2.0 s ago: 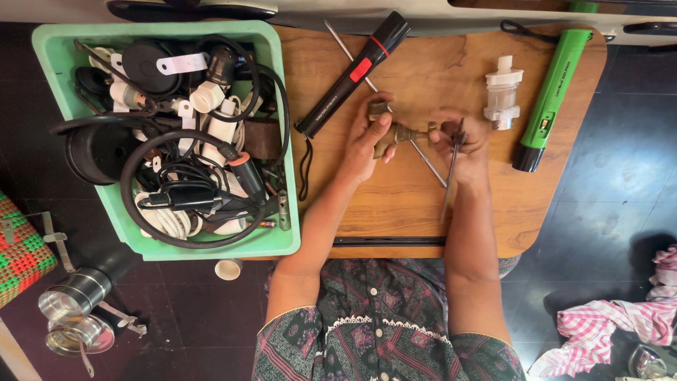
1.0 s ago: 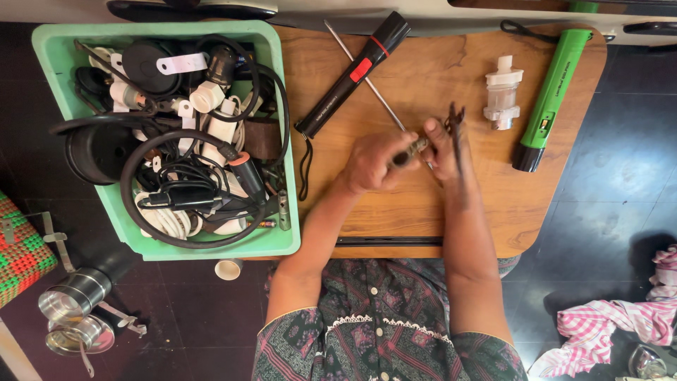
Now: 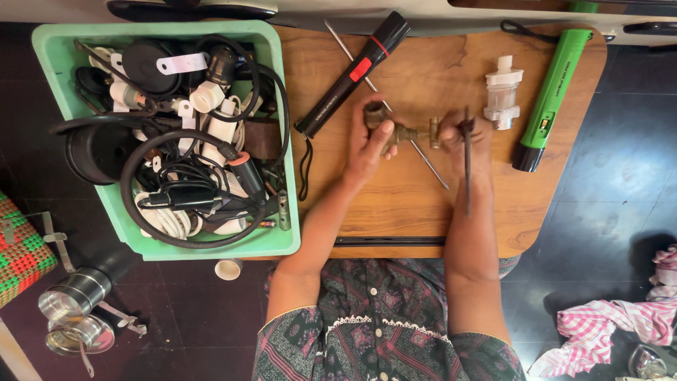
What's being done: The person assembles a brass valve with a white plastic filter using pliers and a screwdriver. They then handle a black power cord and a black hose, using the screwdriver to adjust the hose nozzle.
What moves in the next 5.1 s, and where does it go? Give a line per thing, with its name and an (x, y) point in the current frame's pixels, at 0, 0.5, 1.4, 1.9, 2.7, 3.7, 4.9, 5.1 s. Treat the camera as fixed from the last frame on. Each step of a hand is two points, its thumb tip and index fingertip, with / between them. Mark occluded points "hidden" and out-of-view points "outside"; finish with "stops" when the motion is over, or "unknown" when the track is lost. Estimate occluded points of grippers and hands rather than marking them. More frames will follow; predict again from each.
flat dark metal pliers: (467, 148) (447, 144) (441, 146) (450, 148) (445, 149) (437, 153) (428, 150) (434, 140)
left hand: (388, 123)/(383, 98) (388, 119)/(382, 94) (374, 112)/(374, 91) stops
right hand: (441, 134)/(442, 138) (431, 134)/(439, 107) (434, 143)/(437, 120) (440, 138)/(445, 123) (434, 143)/(441, 117) (420, 151)/(425, 117) (438, 151)/(441, 133) (427, 133)/(433, 134)

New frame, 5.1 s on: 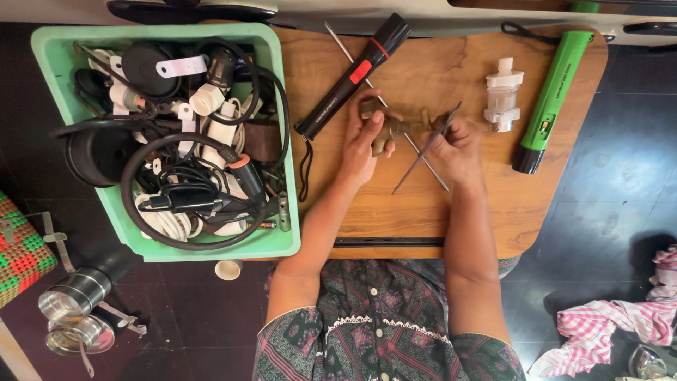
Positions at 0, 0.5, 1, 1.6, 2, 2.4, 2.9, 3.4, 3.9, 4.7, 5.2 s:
brass tap valve: (391, 126) (398, 103) (441, 103) (460, 108) stops
flat dark metal pliers: (434, 140) (531, 109) (524, 89) (451, 115) (390, 134) (381, 125) (369, 124) stops
black charger with cord: (188, 199) (188, 199) (188, 199) (188, 199) (188, 199) (188, 199) (196, 196) (239, 225) (433, 129) (364, 141) (364, 157)
left hand: (377, 114)/(377, 92) (391, 116)/(379, 90) (441, 120)/(426, 92) (388, 123)/(394, 110) (363, 154)/(345, 125) (372, 180)/(355, 145) (186, 213)/(188, 188) (241, 257)/(225, 245) (421, 142)/(425, 106) (350, 130)/(374, 118) (357, 147)/(376, 122)
right hand: (427, 133)/(433, 134) (531, 96)/(520, 91) (543, 102)/(532, 78) (473, 109)/(459, 105) (407, 133)/(408, 125) (388, 135)/(400, 109) (400, 130)/(394, 114) (397, 132)/(398, 117) (454, 140)/(445, 105) (576, 108)/(586, 90) (435, 145)/(443, 93)

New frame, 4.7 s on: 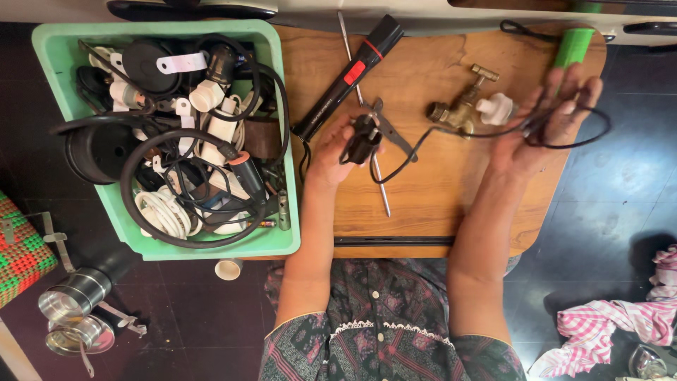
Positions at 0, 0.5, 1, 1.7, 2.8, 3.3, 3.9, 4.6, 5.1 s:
black charger with cord: (365, 141) (365, 156) (384, 132) (397, 143) (398, 98) (395, 101) (374, 90) (383, 95) (385, 93)
left hand: (350, 130)/(375, 117) (358, 146)/(377, 122) (385, 140)/(384, 99) (402, 159)/(412, 115) (408, 109)/(387, 79) (403, 104)/(398, 79) (351, 85)/(365, 62) (377, 95)/(375, 67) (385, 94)/(376, 62)
right hand: (576, 107)/(586, 90) (435, 144)/(444, 93) (444, 187)/(465, 126) (414, 160)/(420, 118) (397, 120)/(395, 124) (402, 126)/(407, 137) (413, 122)/(415, 100) (410, 129)/(416, 115) (407, 128)/(422, 119)

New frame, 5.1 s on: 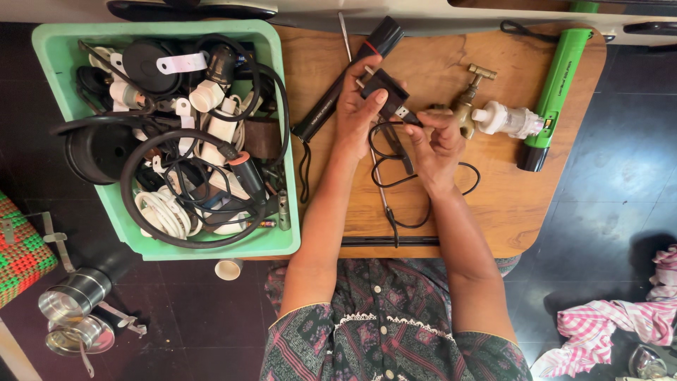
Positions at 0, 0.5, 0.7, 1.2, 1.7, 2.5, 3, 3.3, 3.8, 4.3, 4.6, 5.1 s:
black charger with cord: (385, 93) (391, 94) (390, 98) (388, 102) (391, 99) (379, 95) (392, 102) (392, 103) (398, 102) (397, 98) (400, 105) (387, 101)
left hand: (385, 93)/(376, 62) (393, 94)/(380, 66) (384, 92)/(382, 71) (381, 94)/(381, 70) (397, 98)/(380, 72) (378, 90)/(364, 65) (392, 99)/(384, 72) (395, 100)/(387, 72) (407, 103)/(393, 74) (406, 109)/(388, 76) (412, 122)/(404, 94) (392, 115)/(391, 85)
right hand: (407, 128)/(422, 118) (414, 125)/(428, 118) (415, 126)/(429, 114) (414, 134)/(430, 126) (416, 127)/(430, 121) (422, 124)/(431, 114) (417, 123)/(412, 135) (417, 122)/(413, 134) (415, 120)/(413, 128) (415, 116)/(408, 120) (413, 124)/(407, 127) (405, 167)/(391, 149)

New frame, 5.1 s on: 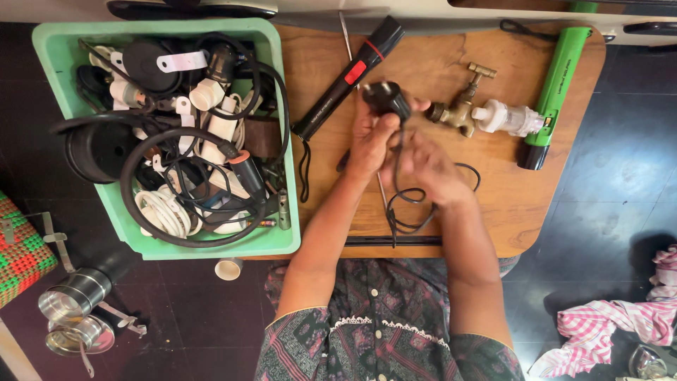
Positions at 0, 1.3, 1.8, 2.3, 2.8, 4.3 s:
black charger with cord: (387, 102) (404, 105) (417, 180) (427, 132) (415, 111) (432, 158)
left hand: (392, 116)/(391, 85) (392, 121)/(394, 89) (399, 174)/(421, 165) (407, 146)/(412, 103) (405, 126)/(405, 90) (412, 159)/(425, 136)
right hand: (406, 167)/(392, 150) (402, 164)/(402, 155) (455, 168)/(445, 152) (395, 165)/(404, 149) (439, 184)/(431, 162) (439, 129)/(437, 118)

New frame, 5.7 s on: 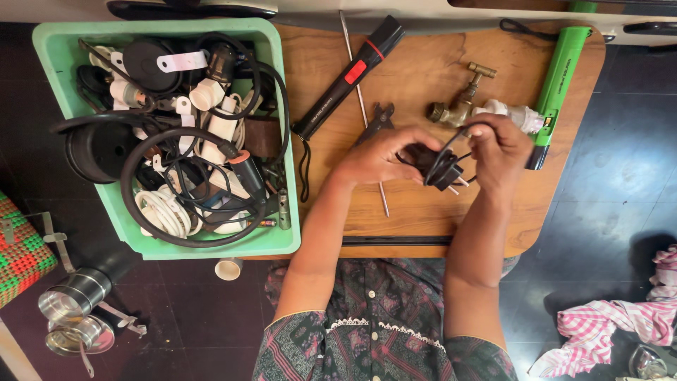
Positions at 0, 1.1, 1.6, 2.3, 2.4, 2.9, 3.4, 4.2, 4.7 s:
black charger with cord: (437, 166) (435, 187) (431, 141) (409, 95) (421, 106) (437, 128) (427, 118) (441, 126) (440, 130)
left hand: (421, 181)/(438, 146) (420, 195)/(451, 171) (411, 157)/(419, 118) (410, 119)/(397, 77) (415, 129)/(411, 84) (428, 148)/(433, 111) (425, 139)/(433, 101) (436, 146)/(446, 110) (443, 152)/(448, 106)
right hand: (474, 123)/(472, 122) (496, 131)/(499, 120) (446, 133)/(446, 116) (432, 141)/(431, 139) (441, 145)/(444, 148) (423, 172)/(421, 166) (467, 147)/(462, 144) (471, 131)/(469, 127) (466, 127)/(468, 127)

